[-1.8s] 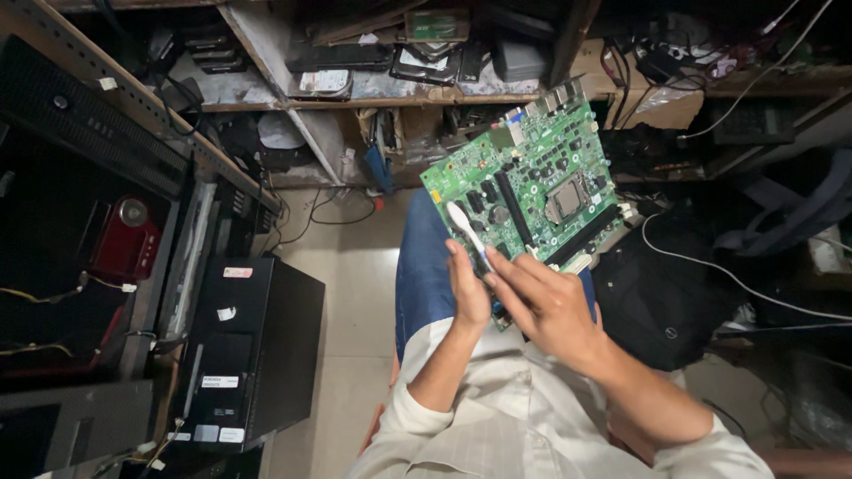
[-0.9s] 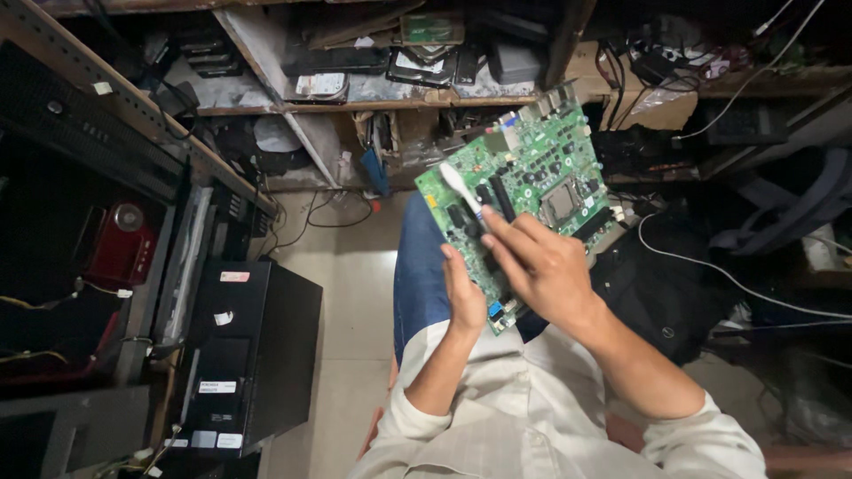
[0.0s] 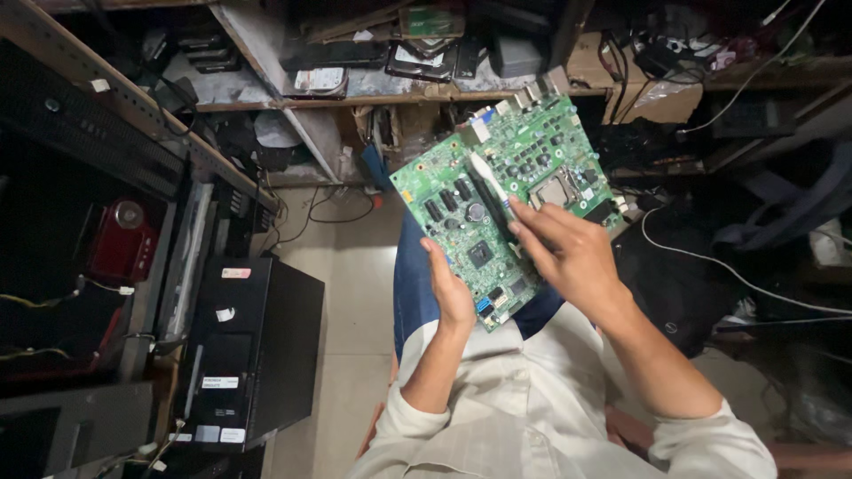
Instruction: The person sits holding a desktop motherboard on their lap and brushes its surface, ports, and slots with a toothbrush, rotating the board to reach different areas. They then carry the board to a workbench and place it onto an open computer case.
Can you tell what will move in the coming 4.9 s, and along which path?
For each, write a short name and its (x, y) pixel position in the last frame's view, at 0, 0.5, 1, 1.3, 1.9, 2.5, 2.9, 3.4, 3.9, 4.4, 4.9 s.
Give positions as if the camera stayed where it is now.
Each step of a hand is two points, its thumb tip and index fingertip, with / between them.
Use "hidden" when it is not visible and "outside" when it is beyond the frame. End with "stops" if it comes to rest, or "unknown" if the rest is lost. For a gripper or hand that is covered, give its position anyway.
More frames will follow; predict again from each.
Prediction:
green desktop motherboard: (509, 197) (483, 190) (472, 189) (483, 189) (451, 161) (455, 135) (450, 138) (452, 139) (462, 146) (451, 150) (457, 154)
white and blue toothbrush: (510, 209) (517, 255) (517, 262) (527, 240) (540, 263) (521, 289) (522, 284) (508, 264) (505, 244) (550, 288) (572, 220)
left hand: (423, 244)/(447, 217) (405, 251)/(428, 220) (398, 256)/(418, 226) (404, 254)/(425, 222) (375, 231)/(392, 197) (376, 218)/(388, 180) (373, 223)/(387, 183) (375, 230)/(392, 187) (381, 237)/(399, 193) (379, 226)/(397, 189) (424, 212)/(412, 190)
right hand: (516, 232)/(512, 202) (522, 271)/(515, 243) (523, 282)/(513, 253) (536, 264)/(524, 233) (541, 277)/(531, 245) (524, 298)/(510, 269) (524, 293)/(511, 266) (516, 278)/(498, 249) (506, 270)/(495, 236) (555, 295)/(539, 269) (587, 234)/(573, 205)

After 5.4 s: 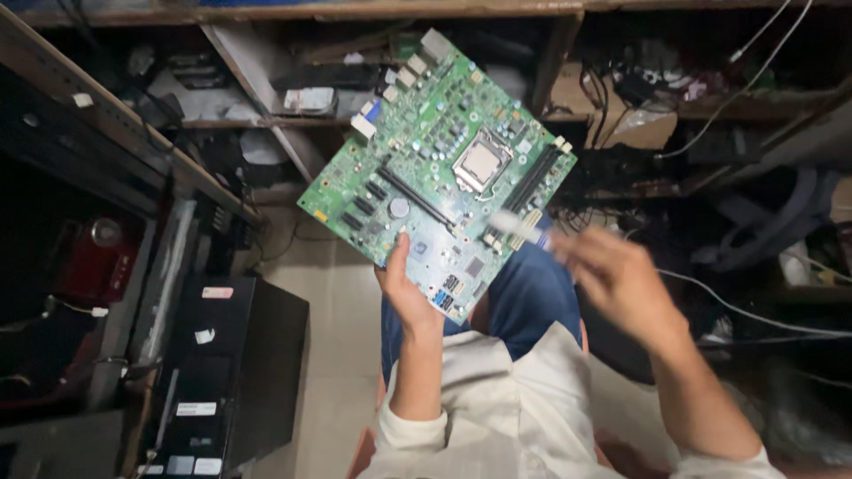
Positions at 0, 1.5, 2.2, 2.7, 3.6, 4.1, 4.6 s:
white and blue toothbrush: (556, 246) (560, 259) (611, 205) (584, 232) (608, 201) (600, 197) (611, 204)
left hand: (402, 239)/(396, 212) (407, 240)/(400, 212) (397, 247)/(392, 219) (383, 254)/(380, 224) (392, 257)/(390, 228) (390, 259)/(380, 228) (372, 253)/(378, 222)
right hand: (566, 262)/(550, 234) (571, 267)/(559, 243) (607, 222)/(605, 193) (588, 250)/(584, 221) (632, 234)/(584, 209) (611, 237)/(561, 217) (621, 225)/(599, 200)

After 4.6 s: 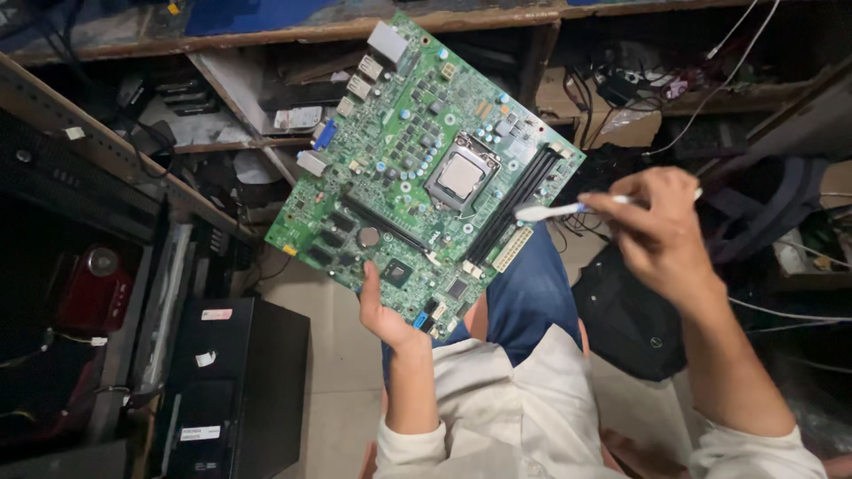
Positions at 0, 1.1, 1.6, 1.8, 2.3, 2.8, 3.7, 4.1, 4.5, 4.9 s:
green desktop motherboard: (425, 188) (435, 184) (451, 189) (465, 198) (485, 200) (485, 199) (508, 206) (504, 203) (474, 186) (489, 204)
white and blue toothbrush: (602, 204) (694, 156) (659, 164) (649, 162) (665, 186) (615, 196) (570, 185) (565, 195) (578, 227) (579, 204)
left hand: (368, 266)/(373, 234) (368, 262)/(374, 230) (377, 267)/(378, 234) (390, 269)/(383, 234) (408, 270)/(398, 235) (411, 271)/(401, 239) (435, 272)/(425, 240) (433, 271)/(421, 239) (409, 261)/(402, 232) (422, 249)/(418, 222)
right hand: (613, 223)/(590, 200) (693, 172)/(682, 154) (663, 177)/(654, 158) (659, 179)/(644, 161) (674, 196)/(663, 173) (637, 208)/(609, 182) (575, 211)/(548, 179) (577, 224)/(550, 187) (591, 248)/(559, 214) (587, 222)/(569, 195)

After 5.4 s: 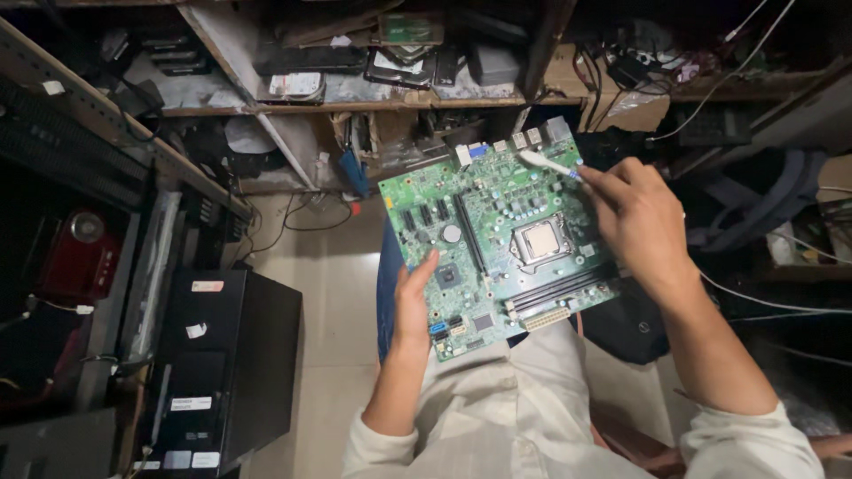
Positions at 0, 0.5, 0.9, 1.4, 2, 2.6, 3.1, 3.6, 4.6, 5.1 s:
green desktop motherboard: (501, 237) (486, 261) (489, 269) (493, 270) (481, 263) (483, 260) (494, 269) (500, 280) (493, 278) (507, 285)
white and blue toothbrush: (586, 178) (591, 192) (558, 205) (558, 209) (589, 197) (598, 187) (612, 184) (629, 170) (627, 163) (603, 177)
left hand: (433, 256)/(440, 239) (420, 274)/(432, 256) (420, 279)/(434, 263) (425, 281)/(438, 263) (414, 279)/(423, 261) (411, 278)/(422, 257) (422, 284)/(435, 265) (428, 285)/(443, 265) (426, 288)/(435, 269) (437, 289)/(445, 273)
right hand: (584, 189)/(577, 169) (588, 208)/(572, 184) (561, 222)/(545, 197) (556, 223)/(545, 202) (596, 215)/(579, 192) (601, 196)/(600, 175) (616, 193)/(612, 175) (641, 184)/(617, 167) (636, 180)/(617, 158) (622, 200)/(588, 175)

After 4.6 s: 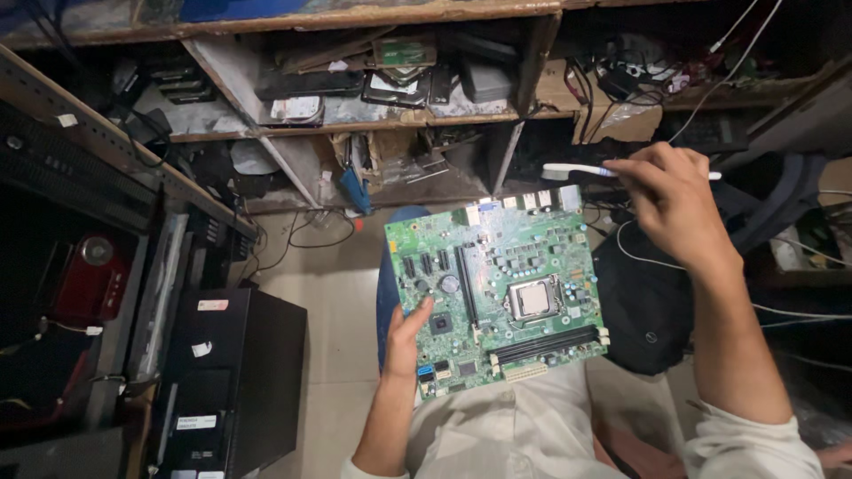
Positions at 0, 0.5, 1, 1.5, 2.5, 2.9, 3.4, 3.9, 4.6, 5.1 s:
green desktop motherboard: (494, 290) (508, 296) (510, 297) (513, 297) (514, 305) (509, 300) (504, 296) (499, 294) (507, 273) (502, 297)
white and blue toothbrush: (622, 173) (598, 187) (597, 187) (595, 190) (599, 183) (575, 205) (562, 203) (587, 190) (616, 250) (617, 276)
left hand: (428, 302)/(436, 282) (439, 303)/(446, 287) (441, 305)/(447, 287) (445, 303)/(451, 285) (447, 311)/(461, 294) (446, 308)/(458, 292) (439, 307)/(452, 290) (431, 305)/(441, 286) (429, 256)/(386, 202) (445, 291)/(434, 276)
right hand: (632, 189)/(611, 168) (619, 209)/(583, 185) (616, 214)/(579, 188) (611, 213)/(577, 187) (600, 200)/(577, 166) (593, 234)/(557, 198) (577, 225)/(546, 196) (603, 214)/(572, 183) (579, 248)/(567, 237) (566, 289)/(560, 273)

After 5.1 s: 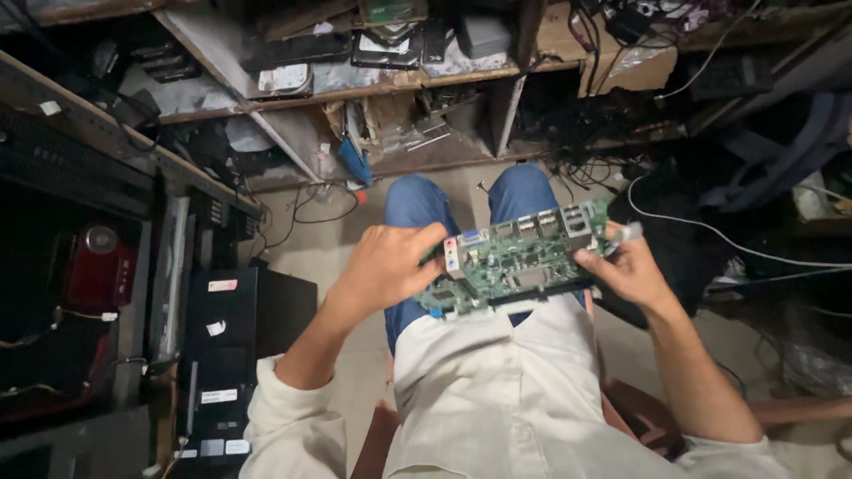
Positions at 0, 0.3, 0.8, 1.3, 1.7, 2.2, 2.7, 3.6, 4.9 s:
green desktop motherboard: (506, 263) (492, 285) (487, 283) (487, 279) (489, 279) (499, 281) (481, 277) (502, 197) (568, 112)
white and blue toothbrush: (626, 237) (625, 240) (639, 231) (630, 235) (611, 239) (600, 240) (616, 227) hidden (558, 124)
left hand: (447, 261)/(435, 247) (449, 273)/(432, 260) (440, 280)/(427, 268) (439, 276)/(424, 266) (443, 278)/(429, 268) (451, 277)/(445, 265) (435, 274)/(419, 268) (418, 233)/(417, 228) (500, 173)/(487, 141)
right hand: (573, 253)/(566, 236) (580, 277)/(589, 218) (634, 247)/(617, 216) (619, 252)/(600, 226) (599, 255)/(582, 228) (591, 259)/(565, 232) (607, 242)/(591, 219) (624, 183)/(589, 181) (564, 147)/(531, 103)

